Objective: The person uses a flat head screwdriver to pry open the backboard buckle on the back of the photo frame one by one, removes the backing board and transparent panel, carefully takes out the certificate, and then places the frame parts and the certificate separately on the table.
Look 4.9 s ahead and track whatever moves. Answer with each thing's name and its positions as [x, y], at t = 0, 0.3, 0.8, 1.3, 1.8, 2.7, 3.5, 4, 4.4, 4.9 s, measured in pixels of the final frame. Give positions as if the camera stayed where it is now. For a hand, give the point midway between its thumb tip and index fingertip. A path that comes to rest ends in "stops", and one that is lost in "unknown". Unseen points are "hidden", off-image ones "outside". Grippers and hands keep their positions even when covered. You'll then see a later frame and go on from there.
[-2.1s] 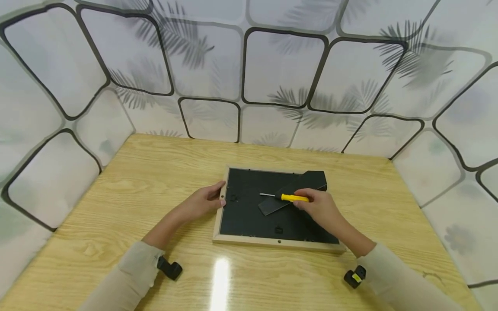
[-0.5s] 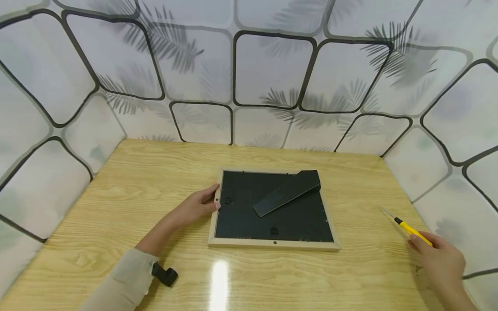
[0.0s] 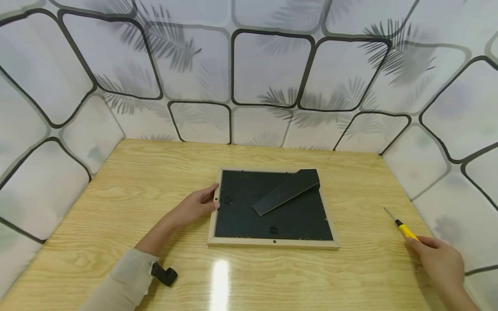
right hand: [411, 236] [409, 239] [406, 241] [406, 241] [407, 240] [378, 216] [304, 199] [281, 196] [274, 197] [274, 196]

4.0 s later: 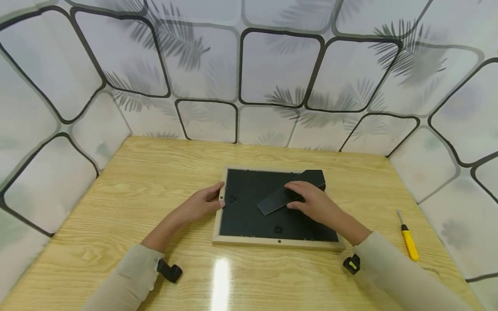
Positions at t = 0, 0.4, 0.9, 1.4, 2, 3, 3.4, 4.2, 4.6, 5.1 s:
right hand: [286, 196] [279, 197] [279, 196] [279, 194] [280, 193] [279, 195] [278, 195] [278, 196] [280, 195] [303, 196]

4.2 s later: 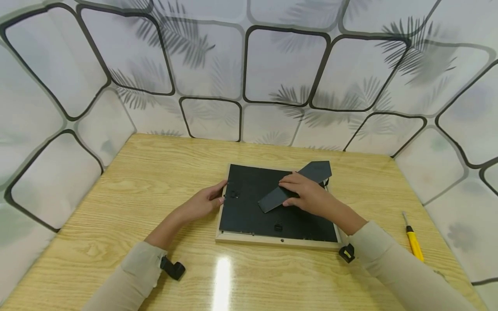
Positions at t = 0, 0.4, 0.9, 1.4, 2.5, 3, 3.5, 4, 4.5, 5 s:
right hand: [281, 195] [284, 194] [307, 195] [330, 200] stops

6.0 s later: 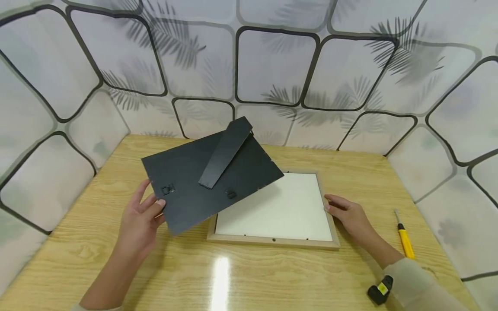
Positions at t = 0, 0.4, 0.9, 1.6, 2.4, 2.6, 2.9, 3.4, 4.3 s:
black backing board with stand: [212, 176] [166, 183] [142, 183] [137, 178] [142, 171] [144, 171] [146, 173] stops
left hand: [158, 188] [120, 206] [106, 211] [110, 204] [118, 200] [120, 202] [123, 205] [142, 200] [233, 205]

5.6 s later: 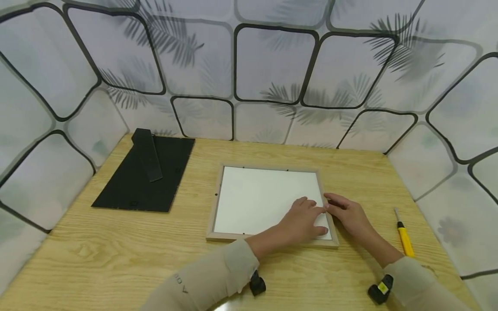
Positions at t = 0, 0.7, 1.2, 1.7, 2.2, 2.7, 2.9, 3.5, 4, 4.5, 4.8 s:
left hand: [326, 220] [323, 224] [321, 224] [324, 225] [322, 222] [326, 218] [328, 216] [329, 227] [325, 215] [312, 210] [304, 200]

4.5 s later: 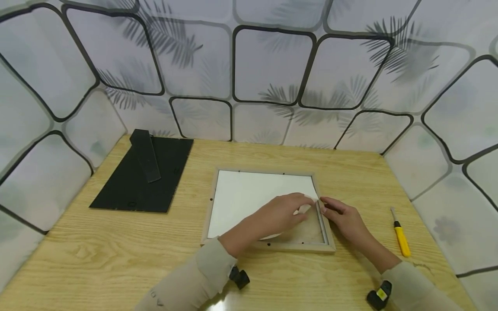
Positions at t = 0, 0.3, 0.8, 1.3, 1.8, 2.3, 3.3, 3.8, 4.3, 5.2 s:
wooden photo frame: [267, 207] [267, 207] [267, 207] [266, 212] [266, 213] [264, 218] [261, 223] stops
white certificate with pink border: [263, 202] [261, 201] [261, 199] [272, 173] [282, 123] [263, 135] [260, 164] [266, 187] [251, 192] [257, 201]
left hand: [311, 210] [302, 200] [285, 167] [274, 129] [252, 98] [227, 132] [218, 157] [225, 154] [229, 145] [220, 182]
right hand: [321, 202] [321, 202] [321, 203] [321, 207] [321, 208] [319, 212] [317, 215] stops

